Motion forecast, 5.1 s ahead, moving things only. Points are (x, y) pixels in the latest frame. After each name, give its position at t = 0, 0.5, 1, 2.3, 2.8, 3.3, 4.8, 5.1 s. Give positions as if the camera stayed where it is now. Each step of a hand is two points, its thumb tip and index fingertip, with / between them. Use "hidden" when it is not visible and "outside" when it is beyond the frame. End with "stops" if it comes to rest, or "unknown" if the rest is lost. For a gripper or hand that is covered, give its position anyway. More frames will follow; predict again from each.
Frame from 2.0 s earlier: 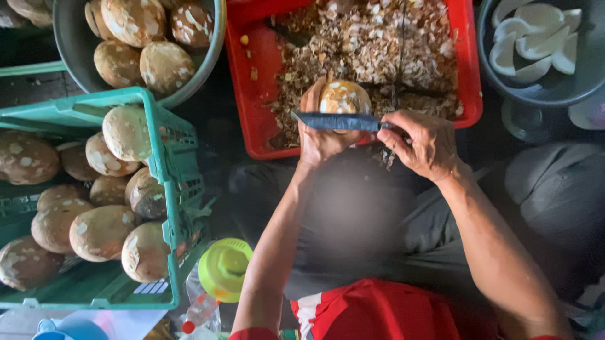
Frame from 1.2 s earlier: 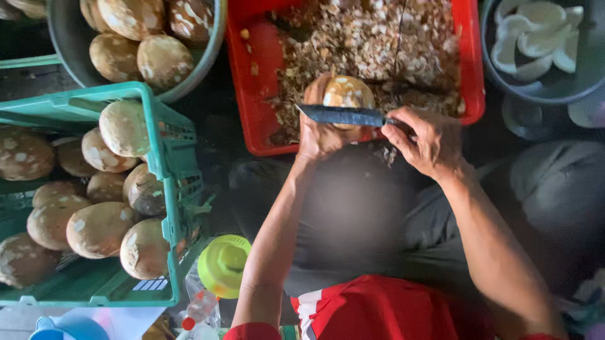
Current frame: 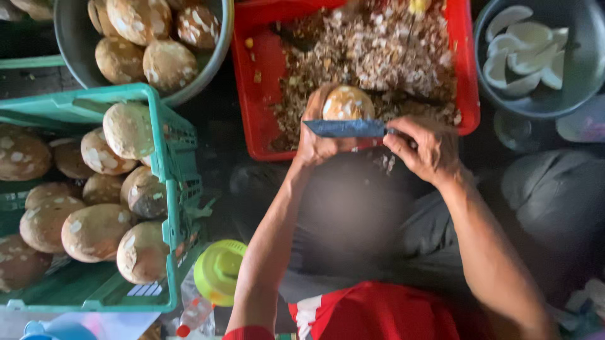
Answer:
large dark-bladed knife: (359, 128) (367, 119) (356, 119) (403, 92) (351, 122) (393, 78) (420, 71) (355, 116)
left hand: (359, 140)/(335, 83) (346, 119)/(320, 68) (360, 129)/(325, 87) (366, 135)/(330, 74) (365, 127)/(334, 80) (366, 136)/(320, 80) (355, 141)/(331, 90) (362, 141)/(336, 92)
right hand: (385, 136)/(394, 126) (394, 128)/(402, 123) (388, 120)/(400, 114) (409, 103)/(407, 126) (378, 130)/(390, 115) (421, 100)/(429, 102) (424, 86)/(433, 88) (386, 131)/(397, 123)

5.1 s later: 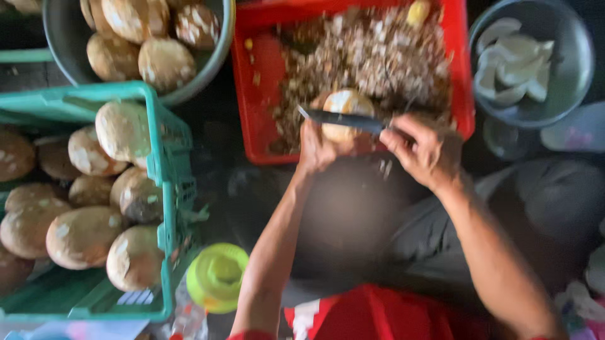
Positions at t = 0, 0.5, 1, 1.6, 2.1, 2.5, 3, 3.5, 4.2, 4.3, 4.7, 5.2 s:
brown coconut with white patches: (348, 114) (349, 114) (349, 112) (347, 112) (347, 109) (350, 104) (332, 100) (346, 108) (349, 115) (346, 116) (342, 115) (333, 116)
large dark-bladed knife: (354, 121) (372, 113) (357, 124) (398, 88) (360, 129) (365, 107) (370, 81) (395, 83) (393, 45) (394, 39) (413, 44) (413, 44)
small dark peeling knife: hidden hidden hidden hidden hidden hidden hidden hidden (392, 98) (392, 98) (392, 98) (376, 99)
left hand: (360, 145)/(334, 97) (360, 139)/(334, 93) (357, 134)/(333, 91) (361, 135)/(325, 85) (359, 141)/(333, 86) (364, 130)/(336, 81) (310, 95)/(322, 86) (304, 94)/(322, 84) (366, 145)/(333, 87) (358, 143)/(333, 87) (351, 141)/(331, 87) (347, 142)/(321, 83)
right hand: (384, 136)/(396, 129) (399, 121)/(408, 119) (380, 129)/(393, 125) (418, 106)/(412, 125) (383, 134)/(397, 124) (401, 110)/(403, 118) (371, 129)/(373, 107) (368, 132)/(373, 122) (401, 78)/(418, 51) (406, 95)/(419, 69) (407, 111)/(414, 91) (385, 114)/(389, 98)

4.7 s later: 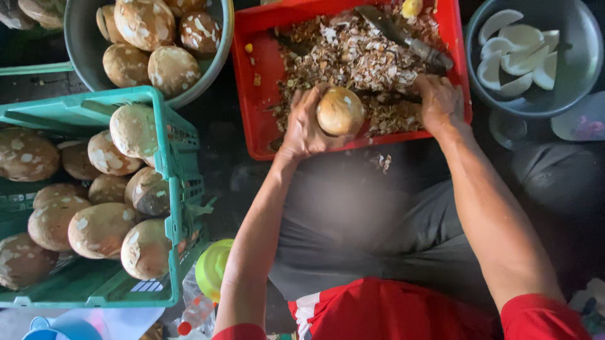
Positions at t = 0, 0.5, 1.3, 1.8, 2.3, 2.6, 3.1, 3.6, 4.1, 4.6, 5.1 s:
brown coconut with white patches: (340, 111) (332, 112) (332, 108) (334, 113) (335, 112) (334, 112) (333, 110) (335, 109) (333, 115) (328, 110) (328, 107)
small dark peeling knife: (395, 93) (375, 95) (321, 105) (326, 91) (346, 82) (349, 87) (333, 103) (339, 100) (335, 94) (358, 86) (325, 110)
left hand: (350, 137)/(329, 84) (346, 138)/(319, 81) (354, 133)/(330, 82) (352, 128)/(327, 94) (354, 129)/(324, 88) (351, 132)/(323, 89) (356, 132)/(324, 87) (355, 122)/(323, 88) (356, 133)/(323, 90) (345, 136)/(306, 75) (347, 130)/(319, 83)
right hand: (409, 107)/(415, 86) (385, 109)/(388, 93) (337, 106)/(342, 105) (328, 105)/(330, 101) (349, 93)/(350, 93) (350, 101)/(350, 98) (339, 113)/(342, 109) (351, 103)/(351, 102) (350, 98)/(350, 96) (363, 100)/(360, 98) (341, 116)/(343, 111)

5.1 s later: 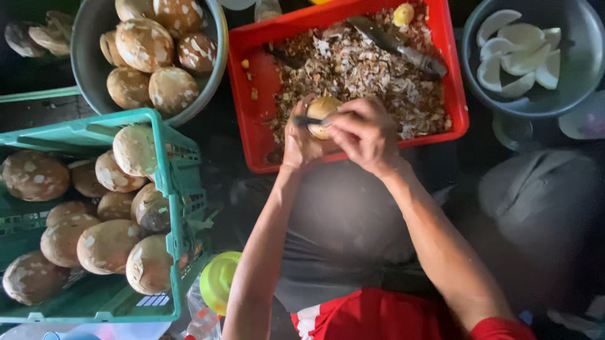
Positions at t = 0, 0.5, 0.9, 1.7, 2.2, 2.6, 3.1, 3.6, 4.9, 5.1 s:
brown coconut with white patches: (324, 117) (329, 117) (323, 112) (321, 118) (321, 124) (324, 116) (324, 114) (326, 116) (333, 112) (338, 111)
small dark peeling knife: (320, 122) (320, 94) (303, 124) (324, 105) (324, 109) (307, 107) (320, 104) (334, 101) (335, 92) (358, 91)
left hand: (343, 140)/(314, 94) (342, 136)/(318, 101) (332, 121)/(321, 96) (341, 128)/(318, 101) (292, 135)/(310, 94) (297, 114)/(316, 103) (346, 125)/(311, 99) (352, 125)/(318, 93) (353, 126)/(312, 92) (357, 131)/(317, 94)
right hand: (336, 126)/(339, 121) (318, 107)/(321, 106) (325, 117)/(326, 113) (339, 111)/(341, 102) (334, 122)/(335, 117) (324, 108)/(326, 107) (335, 108)/(338, 102) (345, 108)/(345, 100) (342, 107)/(344, 101) (358, 101)/(356, 101)

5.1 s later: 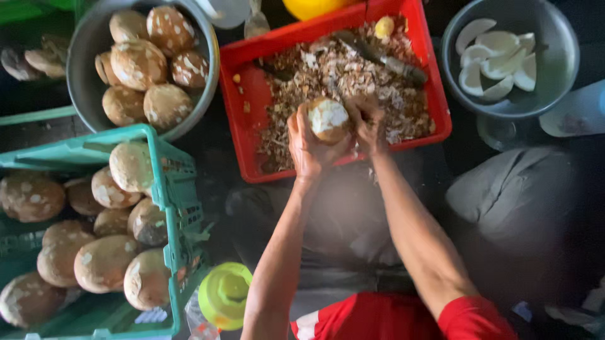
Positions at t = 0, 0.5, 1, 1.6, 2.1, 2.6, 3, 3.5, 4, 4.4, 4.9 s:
small dark peeling knife: (346, 100) (334, 95) (353, 93) (307, 101) (328, 105) (317, 103) (326, 104) (334, 108) (323, 90) (334, 106) (355, 92)
left hand: (348, 138)/(307, 105) (345, 137)/(303, 101) (345, 146)/(307, 97) (344, 138)/(315, 105) (341, 142)/(310, 108) (346, 141)/(311, 105) (349, 143)/(310, 105) (311, 136)/(305, 101) (339, 133)/(310, 96) (338, 127)/(307, 95) (334, 137)/(292, 100)
right hand: (346, 109)/(345, 109) (340, 101)/(340, 101) (360, 98)/(357, 95) (316, 116)/(319, 113) (332, 112)/(333, 108) (327, 113)/(328, 109) (336, 114)/(335, 114) (342, 120)/(343, 118) (326, 105)/(327, 101) (342, 104)/(340, 100) (356, 102)/(353, 102)

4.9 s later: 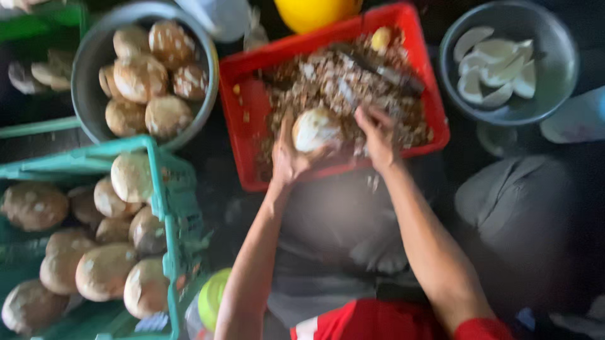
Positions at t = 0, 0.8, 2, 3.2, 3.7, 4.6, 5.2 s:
small dark peeling knife: (354, 101) (331, 106) (346, 109) (353, 109) (304, 113) (325, 101) (291, 122)
left hand: (333, 146)/(292, 109) (327, 141)/(306, 111) (326, 147)/(300, 109) (336, 146)/(299, 108) (330, 139)/(306, 123) (330, 139)/(301, 114) (317, 130)/(303, 128)
right hand: (354, 111)/(351, 111) (340, 121)/(340, 121) (348, 123)/(346, 120) (349, 117)/(347, 115) (318, 118)/(320, 112) (333, 114)/(333, 110) (308, 116)/(309, 112)

